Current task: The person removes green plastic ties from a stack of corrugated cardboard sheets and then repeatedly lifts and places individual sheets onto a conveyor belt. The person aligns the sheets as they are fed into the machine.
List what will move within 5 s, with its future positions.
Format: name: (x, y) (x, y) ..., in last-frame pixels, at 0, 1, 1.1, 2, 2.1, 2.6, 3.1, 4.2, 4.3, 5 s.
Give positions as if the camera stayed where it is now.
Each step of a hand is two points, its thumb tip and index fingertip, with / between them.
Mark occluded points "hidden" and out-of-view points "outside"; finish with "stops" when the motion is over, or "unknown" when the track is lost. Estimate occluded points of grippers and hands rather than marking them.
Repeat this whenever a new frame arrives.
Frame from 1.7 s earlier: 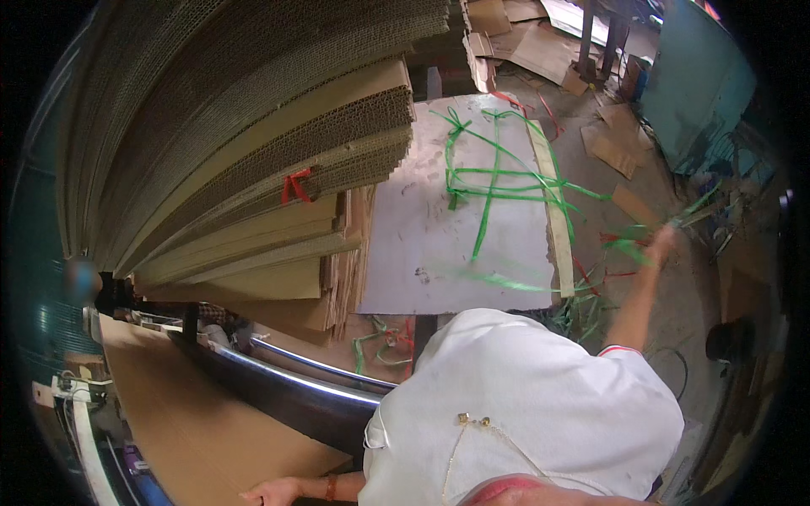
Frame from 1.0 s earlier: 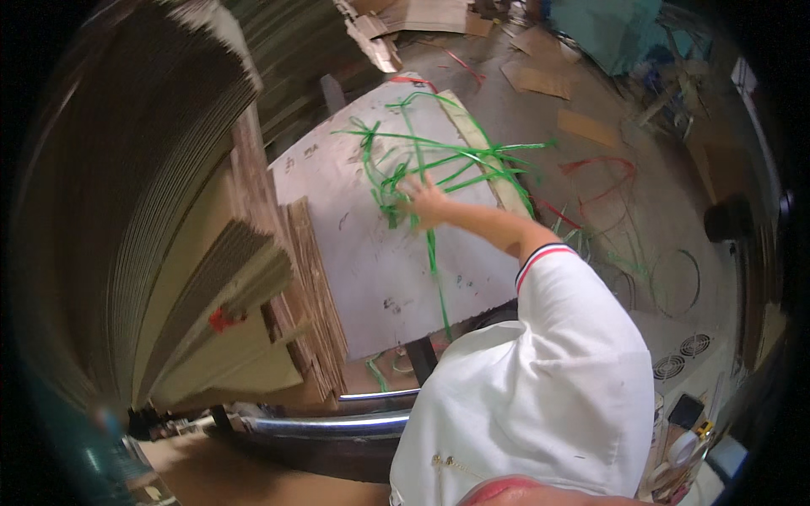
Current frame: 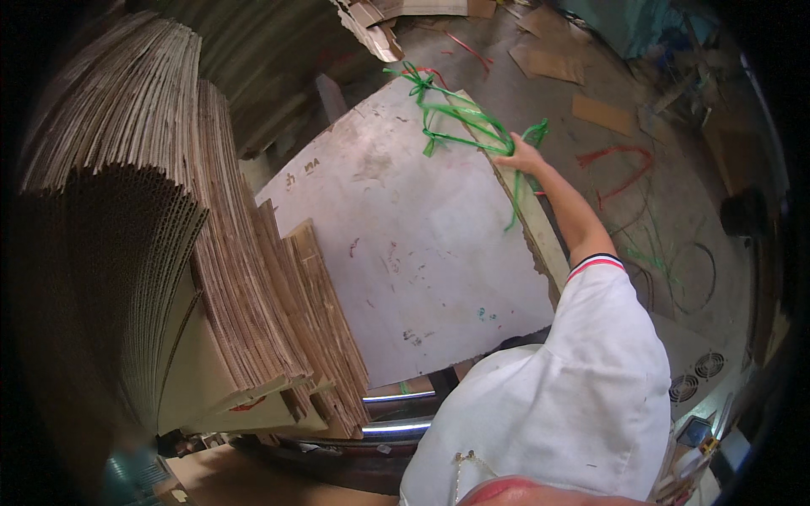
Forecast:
large knotted bunch of green plastic ties: (478, 129) (563, 35) (571, 192) (571, 192) (571, 192) hidden hidden hidden hidden hidden
bundle of corrugated cardboard sheets: (259, 481) (221, 489) (221, 496) outside outside outside outside outside outside outside
right hand: (500, 153)/(516, 137) (534, 82)/(539, 55) (503, 135)/(499, 109) (451, 323)/(445, 307) (447, 318)/(444, 304) (459, 297)/(460, 289) (430, 331)/(424, 323) (445, 418)/(441, 413) (439, 430)/(434, 427) outside

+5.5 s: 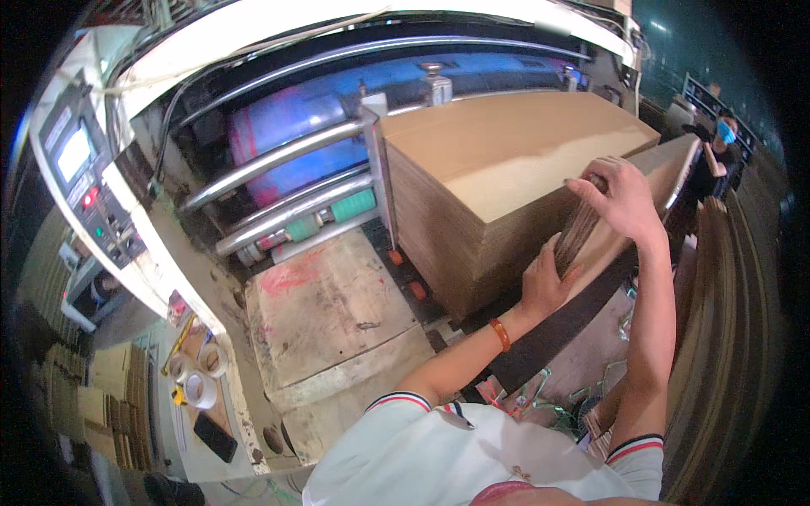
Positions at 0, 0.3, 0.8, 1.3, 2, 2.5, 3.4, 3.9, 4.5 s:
bundle of corrugated cardboard sheets: (607, 215) (589, 236) (584, 238) (581, 242) (577, 247) (583, 248) (576, 248) stops
left hand: (579, 267)/(553, 232) (546, 245)/(521, 205) (486, 219)/(483, 200) (491, 221)/(487, 208) (495, 221)/(492, 211) (488, 219)/(489, 206) (490, 220)/(492, 210) stops
right hand: (572, 179)/(590, 182) (576, 168)/(584, 175) (582, 170)/(583, 171) (579, 172)/(586, 173) (588, 182)/(593, 176) (593, 187)/(599, 183) (586, 181)/(592, 176) (582, 173)/(589, 169) (591, 166)/(600, 167)

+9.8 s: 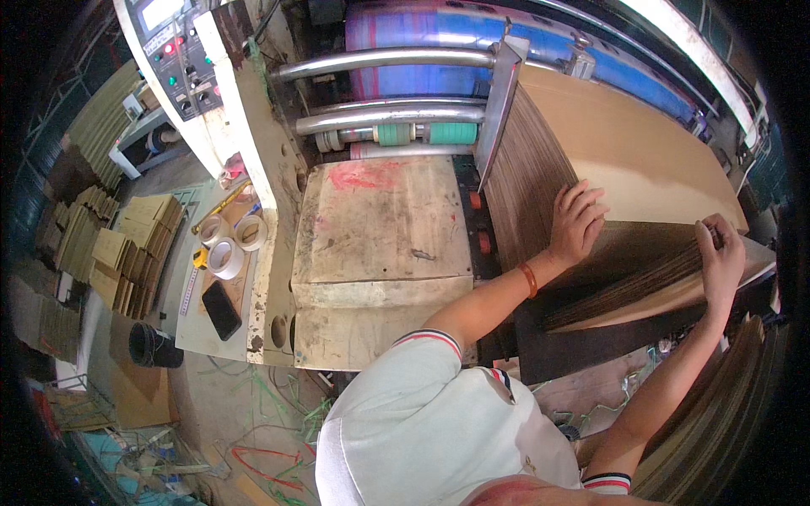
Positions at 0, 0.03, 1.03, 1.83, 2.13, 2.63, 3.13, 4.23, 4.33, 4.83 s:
bundle of corrugated cardboard sheets: (653, 291) (653, 291) (654, 289) (660, 284) (678, 273) (710, 255) (706, 271) (664, 195) (652, 183) (630, 164)
left hand: (599, 220)/(603, 210) (599, 219)/(603, 210) (596, 219)/(601, 209) (570, 327)/(560, 303) (575, 319)/(566, 301) (609, 313)/(601, 296) (603, 327)/(595, 305) (606, 243)/(602, 254) (602, 240)/(597, 251) (582, 245)/(582, 255)
right hand: (704, 226)/(711, 232) (704, 226)/(711, 232) (705, 224)/(709, 229) (704, 225)/(711, 222) (701, 319)/(714, 311) (587, 344)/(559, 328) (596, 331)/(573, 304) (633, 277)/(608, 283) (626, 269)/(601, 276) (605, 230)/(594, 254)

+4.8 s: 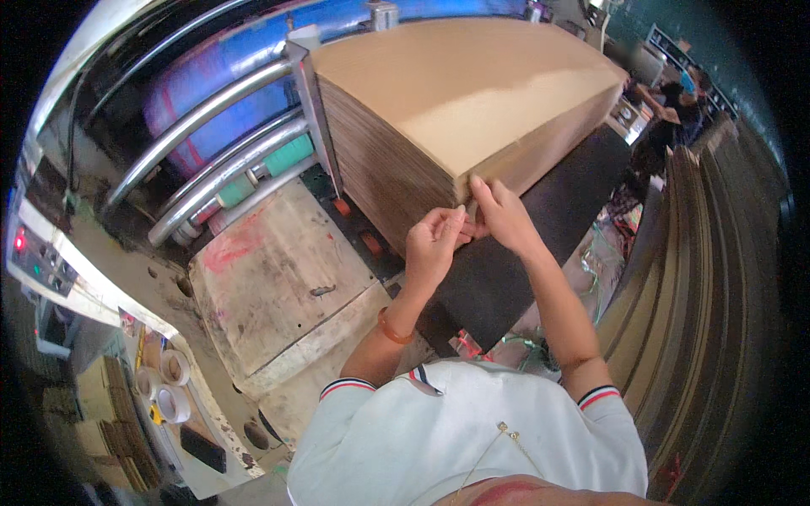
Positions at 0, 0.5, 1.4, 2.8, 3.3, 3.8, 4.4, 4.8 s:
bundle of corrugated cardboard sheets: (468, 95) (500, 99) (488, 118) (513, 103) (514, 88) hidden hidden hidden
left hand: (458, 210)/(465, 216) (430, 242)/(436, 244) (382, 248)/(388, 252) (442, 189)/(410, 145) (453, 177)/(433, 146) (609, 240)/(612, 203) unknown
right hand: (476, 178)/(479, 204) (470, 171)/(497, 144) (448, 221)/(486, 184) (436, 235)/(470, 224) (585, 328)/(627, 324) unknown

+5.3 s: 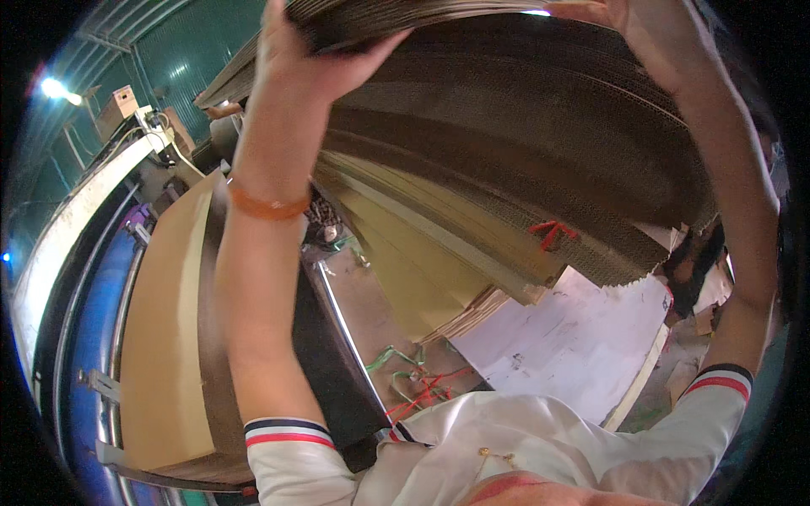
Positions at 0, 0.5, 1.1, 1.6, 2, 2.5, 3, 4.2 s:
bundle of corrugated cardboard sheets: (405, 15) (337, 112) (329, 238) (251, 267) (233, 298) (238, 304) (253, 289) (271, 293)
left hand: outside (216, 231)/(243, 212) (299, 364)/(325, 353) (283, 381)/(295, 368) (277, 383)/(227, 406) (279, 372)/(237, 406) (300, 364)/(245, 396) (93, 365)/(101, 368)

